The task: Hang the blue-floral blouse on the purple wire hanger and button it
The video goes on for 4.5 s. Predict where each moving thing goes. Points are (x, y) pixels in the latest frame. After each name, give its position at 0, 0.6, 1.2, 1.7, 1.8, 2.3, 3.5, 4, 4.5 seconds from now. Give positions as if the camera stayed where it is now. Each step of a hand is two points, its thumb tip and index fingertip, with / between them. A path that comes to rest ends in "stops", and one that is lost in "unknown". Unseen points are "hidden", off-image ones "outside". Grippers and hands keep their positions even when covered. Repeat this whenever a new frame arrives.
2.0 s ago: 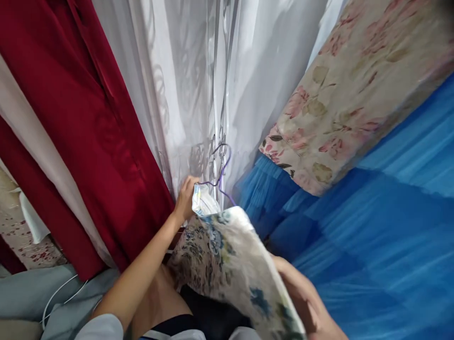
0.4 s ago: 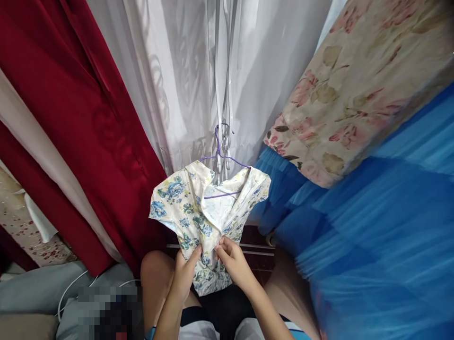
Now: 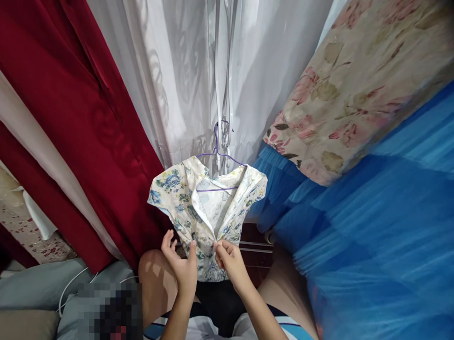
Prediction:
blue-floral blouse: (206, 217) (215, 207) (219, 215) (222, 207) (227, 212) (242, 272) (213, 204) (230, 210) (181, 265)
purple wire hanger: (217, 161) (217, 161) (217, 161) (217, 161) (217, 161) (217, 161) (217, 161) (225, 146) (164, 189)
left hand: (195, 243)/(173, 233) (226, 250)/(217, 254) (214, 167)/(216, 170) (182, 196)/(184, 195) (200, 206)/(202, 205) (246, 230)/(244, 213) (163, 155)/(169, 153) (190, 161)/(188, 162) (187, 166)/(191, 182)
right hand: (214, 241)/(217, 255) (223, 163)/(222, 171) (221, 182)/(223, 191) (227, 219)/(229, 229) (237, 226)/(240, 238) (243, 247)/(237, 246) (242, 172)/(238, 175) (282, 161)/(279, 170) (233, 239)/(227, 196)

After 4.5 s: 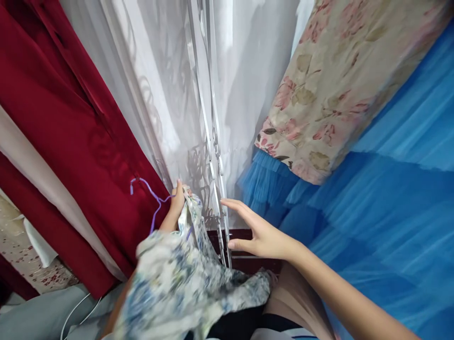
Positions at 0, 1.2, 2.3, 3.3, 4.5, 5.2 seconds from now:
blue-floral blouse: (183, 279) (220, 229) (217, 229) (225, 215) (241, 222) (253, 275)
purple wire hanger: (159, 203) (210, 166) (222, 169) stops
left hand: (182, 177)/(188, 193) (186, 217)/(181, 210) unknown
right hand: (229, 247)/(220, 204) (271, 202)/(270, 175) (228, 238)/(232, 254) (235, 177)/(233, 184) (252, 226)/(258, 237) (254, 262)/(244, 247)

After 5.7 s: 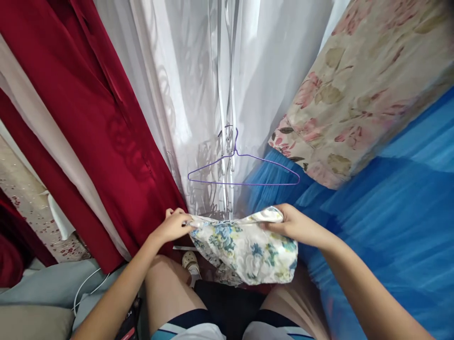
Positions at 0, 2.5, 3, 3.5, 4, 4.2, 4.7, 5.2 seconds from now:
blue-floral blouse: (245, 248) hidden hidden (216, 226) (214, 225) (218, 227) (218, 220) (224, 214)
purple wire hanger: (240, 166) hidden hidden (223, 163) stops
right hand: (261, 227)/(259, 226) (294, 312)/(256, 284) (284, 314)/(252, 293) (243, 259)/(239, 252) (234, 243)/(239, 254) (229, 242)/(231, 253) (234, 249)/(240, 259) (232, 205)/(237, 216)

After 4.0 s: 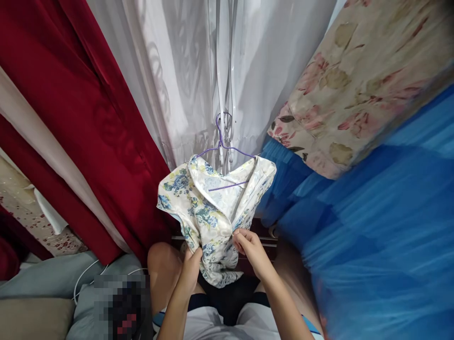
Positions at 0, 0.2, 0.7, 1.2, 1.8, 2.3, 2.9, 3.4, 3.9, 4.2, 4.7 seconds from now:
blue-floral blouse: (213, 217) (216, 218) (216, 211) (222, 206) (218, 209) (212, 203) (233, 221) (249, 257) (277, 213) (244, 214) (227, 197)
left hand: (204, 246)/(203, 234) (207, 244)/(205, 233) (205, 245)/(196, 235) (228, 241)/(230, 245) (211, 191)/(212, 180) (182, 159)/(184, 161) (210, 209)/(214, 213) (249, 251)/(246, 232) (240, 226)/(236, 239) (207, 212)/(202, 218) (171, 165)/(175, 162)
right hand: (233, 234)/(237, 245) (227, 234)/(229, 244) (233, 240)/(239, 250) (232, 197)/(236, 208) (225, 180)/(229, 188) (220, 199)/(227, 207) (230, 232)/(232, 229) (249, 245)/(242, 244) (286, 160)/(284, 159) (256, 161)/(255, 164) (254, 163)/(255, 168)

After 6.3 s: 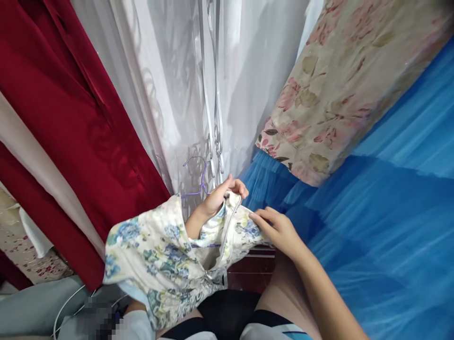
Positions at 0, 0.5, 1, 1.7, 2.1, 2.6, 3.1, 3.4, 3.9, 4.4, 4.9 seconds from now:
blue-floral blouse: (177, 260) (210, 217) (229, 225) (211, 215) (243, 203) (225, 214) (231, 215) (224, 218) (227, 205) (242, 207) (253, 230)
purple wire hanger: (201, 194) (229, 151) (224, 167) stops
left hand: (236, 174)/(243, 192) (249, 150)/(262, 155) (181, 236)/(194, 227) unknown
right hand: (252, 219)/(252, 224) (284, 186)/(277, 193) (284, 216)/(300, 208) (220, 229)/(225, 237) (225, 247)/(229, 254) (224, 175)/(227, 180) (231, 190)/(232, 193) (225, 191)/(230, 196) (224, 221)/(227, 225) (242, 228)/(248, 238) (258, 214)/(236, 220)

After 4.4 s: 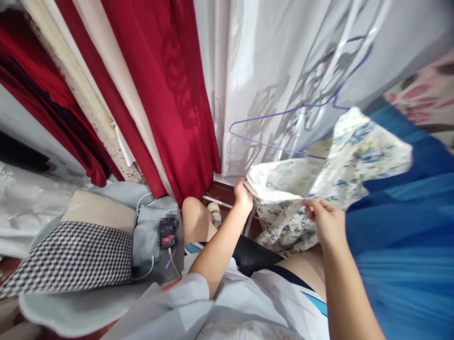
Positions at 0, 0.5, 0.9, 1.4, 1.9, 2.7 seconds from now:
blue-floral blouse: (319, 179) (344, 208) (324, 241) (259, 180) (267, 175) (272, 189)
left hand: (245, 178)/(249, 177) (344, 199)/(352, 196) (285, 227)/(272, 226) (231, 122)/(236, 119) (244, 116)/(249, 117) (248, 122)/(245, 131)
right hand: (306, 201)/(311, 213) (360, 193)/(311, 190) (358, 225)/(339, 224) (321, 155)/(315, 151) (320, 159)/(318, 161) (323, 170)/(316, 167)

